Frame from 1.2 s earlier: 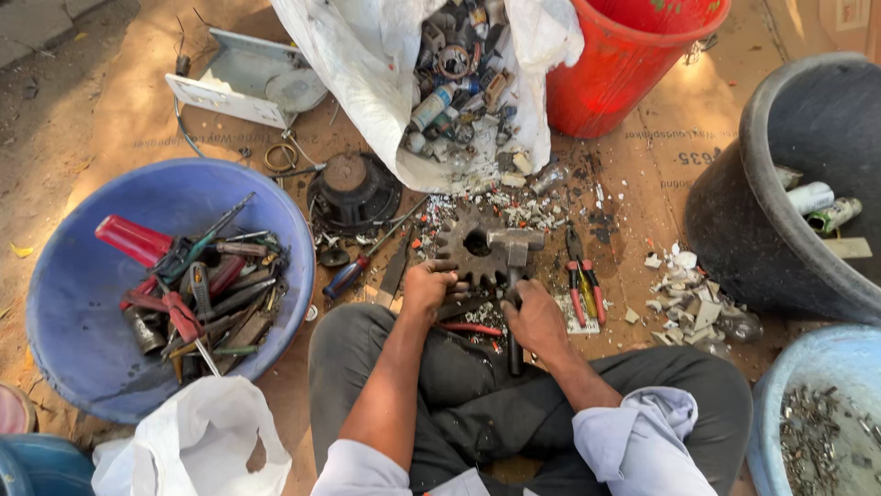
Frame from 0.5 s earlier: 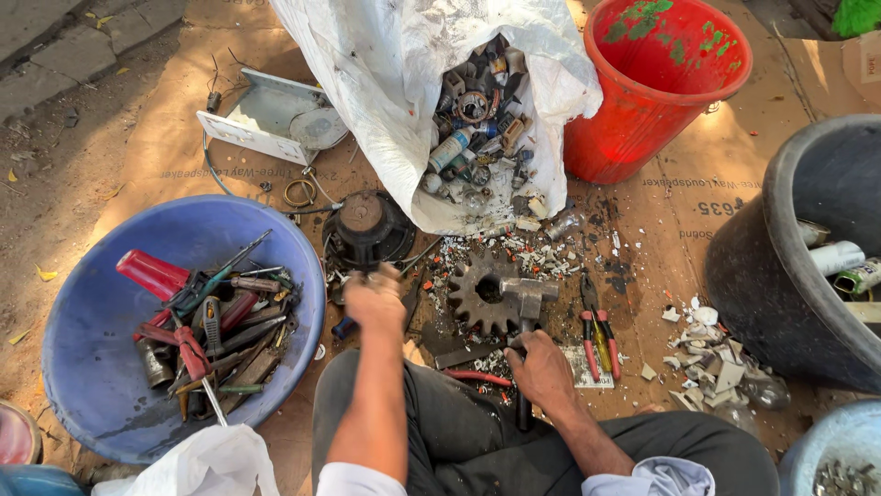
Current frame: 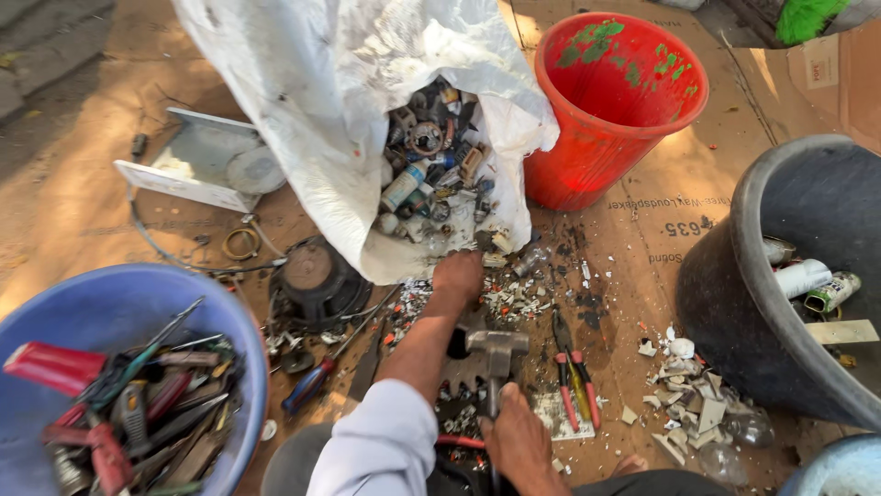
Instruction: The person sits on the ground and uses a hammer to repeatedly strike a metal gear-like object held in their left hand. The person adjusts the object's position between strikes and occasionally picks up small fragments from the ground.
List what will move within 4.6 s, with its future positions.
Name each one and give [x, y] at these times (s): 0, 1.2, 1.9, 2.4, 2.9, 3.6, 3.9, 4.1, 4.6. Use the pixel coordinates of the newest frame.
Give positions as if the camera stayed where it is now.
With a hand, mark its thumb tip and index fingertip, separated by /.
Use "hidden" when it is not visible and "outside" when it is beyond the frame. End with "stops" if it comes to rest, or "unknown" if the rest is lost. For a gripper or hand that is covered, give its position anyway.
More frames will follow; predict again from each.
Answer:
metal hammer: [494, 379] [486, 387] [482, 383] [478, 376] [502, 398] [511, 428] [500, 423] stops
small white cylindrical part: hidden [428, 361] [429, 367] [430, 361] [433, 360] [431, 358] [431, 356] [432, 348] [432, 330]
left hand: [474, 267]/[474, 262] [416, 376]/[413, 371] [419, 377]/[415, 368] [419, 376]/[419, 371] [423, 373]/[418, 370] [422, 371]/[415, 367] [429, 366]/[418, 365] [430, 358]/[421, 356] [425, 342]/[426, 331]
right hand: [483, 418]/[506, 396] [472, 398]/[489, 386] [477, 397]/[493, 389] [470, 395]/[488, 383] [489, 427]/[493, 403] [496, 424]/[497, 440] [489, 418]/[485, 433] stops

